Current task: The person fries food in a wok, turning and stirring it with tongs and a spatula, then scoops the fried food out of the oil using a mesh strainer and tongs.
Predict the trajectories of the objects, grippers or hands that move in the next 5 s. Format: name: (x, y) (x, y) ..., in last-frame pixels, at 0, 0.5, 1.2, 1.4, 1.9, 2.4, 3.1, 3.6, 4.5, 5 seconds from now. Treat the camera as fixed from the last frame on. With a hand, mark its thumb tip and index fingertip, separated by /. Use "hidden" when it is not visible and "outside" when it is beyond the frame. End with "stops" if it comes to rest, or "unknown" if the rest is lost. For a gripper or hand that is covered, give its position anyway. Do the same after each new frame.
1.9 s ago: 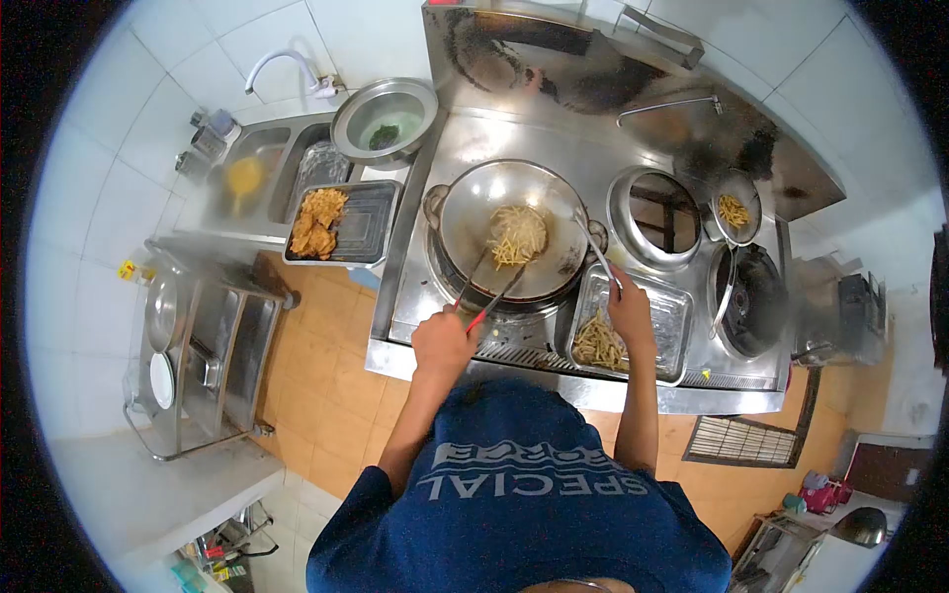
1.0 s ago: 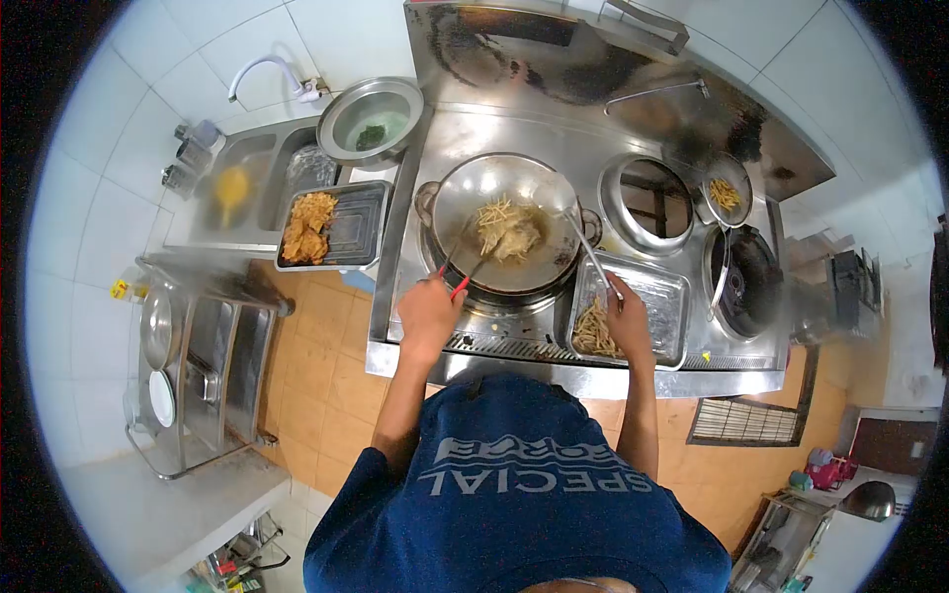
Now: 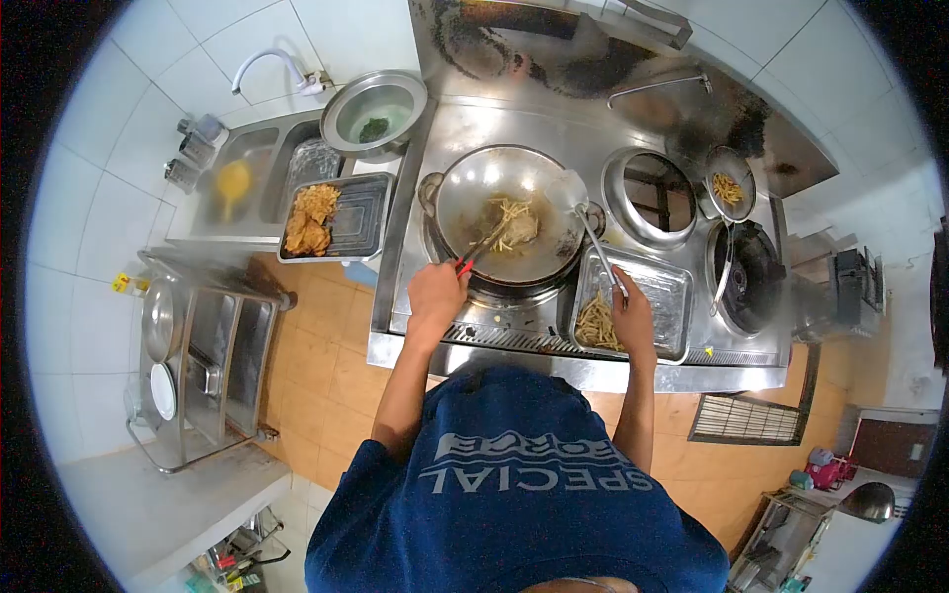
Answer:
red-handled metal tongs: (482, 248) (486, 243) (483, 240) (484, 239) (485, 240) (466, 238) (486, 242) (462, 246) (461, 242) (472, 259)
long metal spatula: (592, 237) (560, 229) (549, 243) (548, 250) (549, 249) (576, 235) (554, 245) (583, 220) (591, 227) (548, 256)
left hand: (467, 273)/(454, 268) (472, 265)/(456, 264) (469, 264)/(455, 262) (471, 261)/(456, 261) (472, 263)/(457, 262) (460, 260)/(442, 252) (477, 264)/(463, 260) (455, 271)/(433, 253) (453, 271)/(427, 253) (466, 281)/(446, 267)
right hand: (616, 287)/(615, 266) (588, 295)/(587, 271) (573, 316)/(572, 284) (574, 316)/(573, 284) (574, 314)/(574, 284) (593, 301)/(595, 278) (584, 271)/(582, 254) (603, 279)/(603, 257) (622, 285)/(629, 296) (584, 283)/(592, 298)

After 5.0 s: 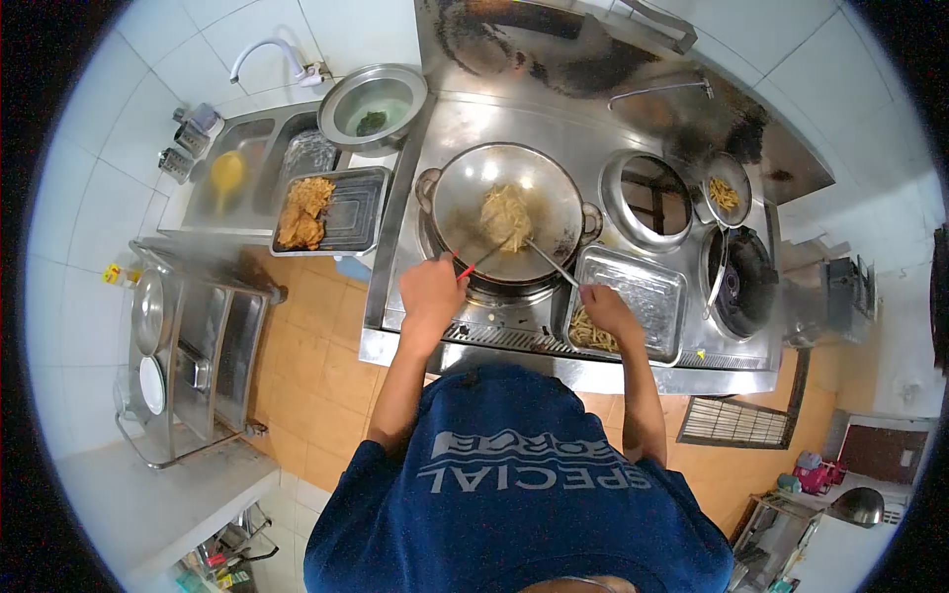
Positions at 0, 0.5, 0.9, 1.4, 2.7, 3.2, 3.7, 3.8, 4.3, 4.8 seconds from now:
red-handled metal tongs: (469, 256) (463, 233) (479, 250) (461, 236) (460, 249) (478, 241) (457, 250) (458, 250) (483, 238) (457, 247)
long metal spatula: (544, 255) (586, 228) (554, 244) (579, 233) (554, 228) (584, 227) (537, 253) (541, 248) (575, 218) (578, 226)
left hand: (462, 278)/(443, 264) (457, 257)/(438, 235) (469, 270)/(453, 256) (451, 256)/(429, 243) (450, 269)/(425, 259) (466, 261)/(450, 247) (449, 273)/(425, 262) (449, 273)/(425, 265) (467, 260)/(451, 258) (446, 273)/(420, 259)
right hand: (580, 284)/(587, 298) (609, 274)/(616, 280) (580, 275)/(587, 288) (609, 278)/(614, 289) (589, 278)/(590, 291) (605, 276)/(608, 283) (568, 281)/(570, 294) (573, 283)/(574, 301) (605, 270)/(602, 286) (607, 271)/(605, 285)

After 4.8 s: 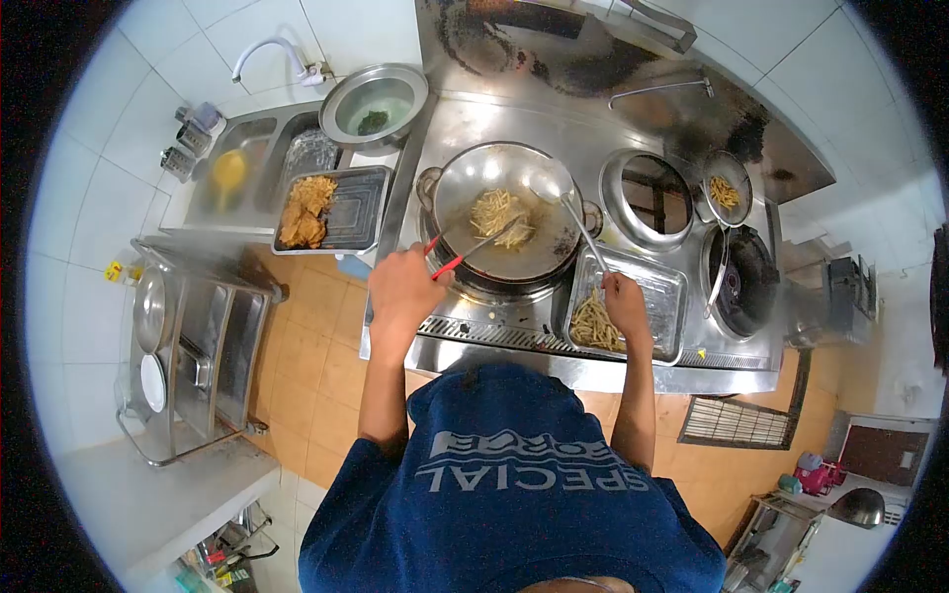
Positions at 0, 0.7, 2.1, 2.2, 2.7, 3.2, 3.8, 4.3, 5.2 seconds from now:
red-handled metal tongs: (457, 245) (442, 245) (440, 241) (438, 243) (437, 246) (456, 240) (468, 248) (445, 233) (448, 227)
long metal spatula: (578, 224) (539, 240) (584, 225) (569, 230) (541, 237) (589, 221) (552, 246) (584, 223) (576, 217)
batch of pale food strips: (500, 216) (491, 219) (524, 209) (519, 212) (493, 226) (516, 215) (510, 219) (508, 220) (512, 201)
left hand: (446, 271)/(420, 256) (433, 276)/(405, 277) (434, 271)/(401, 273) (435, 271)/(402, 273) (435, 274)/(403, 280) (450, 260)/(424, 252) (458, 261)/(442, 259) (434, 256)/(411, 253) (434, 253)/(408, 249)
right hand: (607, 269)/(605, 283) (573, 281)/(574, 289) (599, 262)/(609, 268) (591, 267)/(601, 274) (583, 278)/(584, 291) (614, 265)/(621, 266) (593, 272)/(590, 263) (614, 268)/(614, 253) (615, 269)/(614, 252)

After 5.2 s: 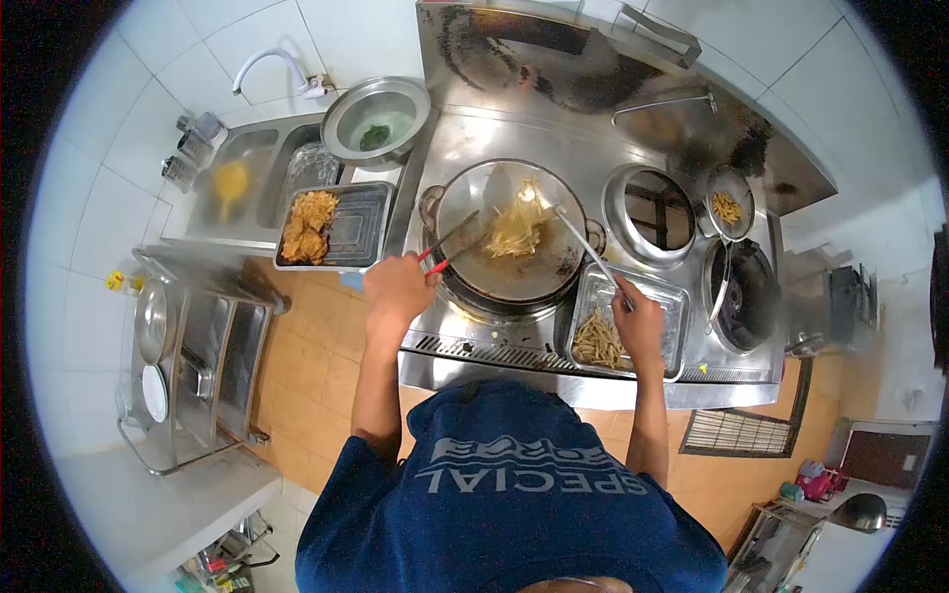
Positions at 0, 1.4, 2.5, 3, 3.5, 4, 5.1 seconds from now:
long metal spatula: (580, 239) (581, 226) (595, 241) (537, 271) (593, 237) (537, 277) (534, 274)
batch of pale food strips: (516, 225) (518, 231) (518, 231) (492, 250) (521, 230) (494, 245) (489, 244)
left hand: (437, 276)/(411, 271) (435, 300)/(413, 305) (447, 289)/(421, 295) (442, 284)/(417, 291) (445, 290)/(420, 294) (439, 290)/(413, 294) (433, 289)/(409, 296)
right hand: (618, 291)/(618, 274) (617, 280)/(616, 264) (624, 288)/(618, 266) (586, 299)/(582, 291) (623, 284)/(622, 265) (580, 300)/(577, 292) (580, 299)/(581, 299)

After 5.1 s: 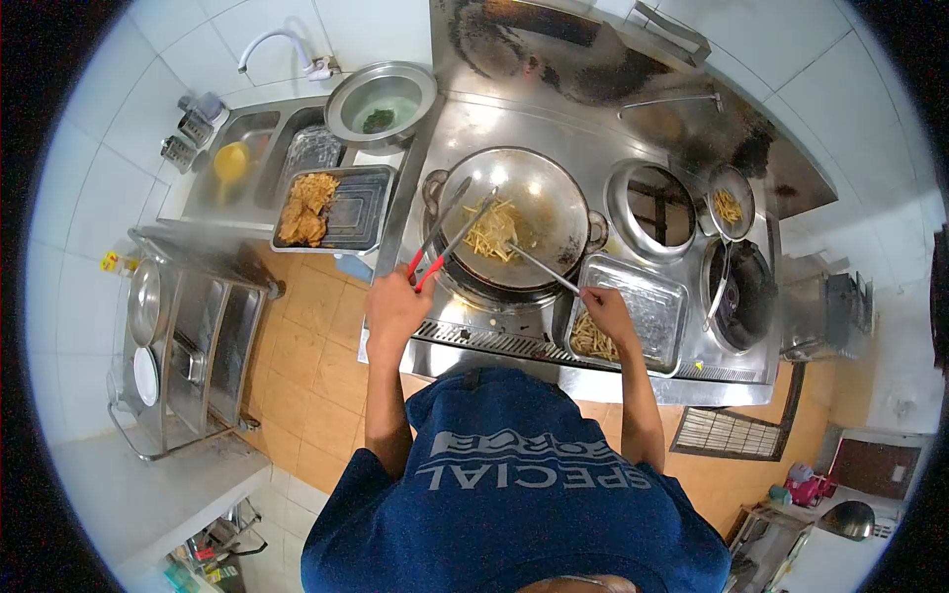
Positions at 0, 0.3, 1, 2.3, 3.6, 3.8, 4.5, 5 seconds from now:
red-handled metal tongs: (446, 239) (444, 239) (449, 242) (445, 242) (444, 250) (445, 255) (450, 301) (430, 305)
long metal spatula: (535, 262) (564, 244) (554, 255) (541, 266) (564, 249) (565, 263) (562, 325) (553, 335)
batch of pale food strips: (492, 230) (512, 215) (506, 224) (499, 227) (520, 220) stops
left hand: (435, 272)/(410, 278) (435, 271)/(409, 278) (438, 277)/(413, 282) (437, 275)/(409, 281) (434, 283)/(411, 291) (438, 295)/(413, 300) (440, 340)/(417, 336) (419, 352)/(401, 350)
right hand: (581, 289)/(581, 290) (606, 283)/(607, 278) (589, 286)/(592, 280) (584, 289)/(584, 288) (598, 293)/(599, 277) (601, 315)/(601, 298) (579, 390)/(585, 379) (566, 399)/(569, 390)

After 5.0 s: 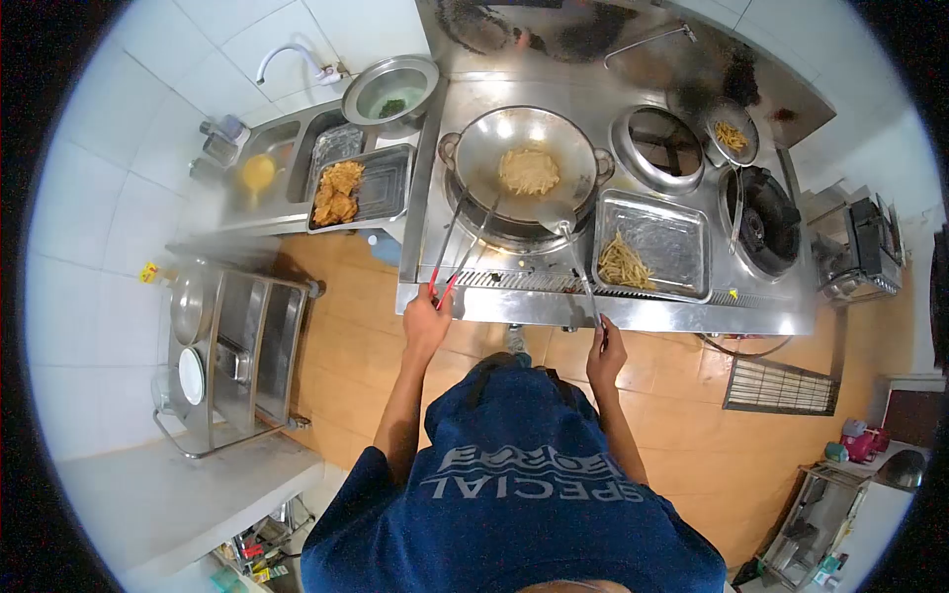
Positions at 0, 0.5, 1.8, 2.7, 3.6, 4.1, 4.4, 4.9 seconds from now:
red-handled metal tongs: (458, 252) (427, 285) (440, 263) stops
mesh strainer with fries: (730, 136) (730, 136) (730, 136) (730, 136) (732, 135) (754, 134) (746, 136) (745, 138)
left hand: (451, 290)/(434, 292) (417, 323)/(396, 325) (412, 278)/(396, 271) (579, 347)/(571, 353) (676, 303)/(673, 305) (701, 297)/(696, 301) stops
right hand: (601, 326)/(603, 317) (586, 323)/(592, 313) (601, 323)/(615, 310) (671, 327)/(672, 325) (716, 224)/(718, 224) (745, 203)/(742, 215) stops

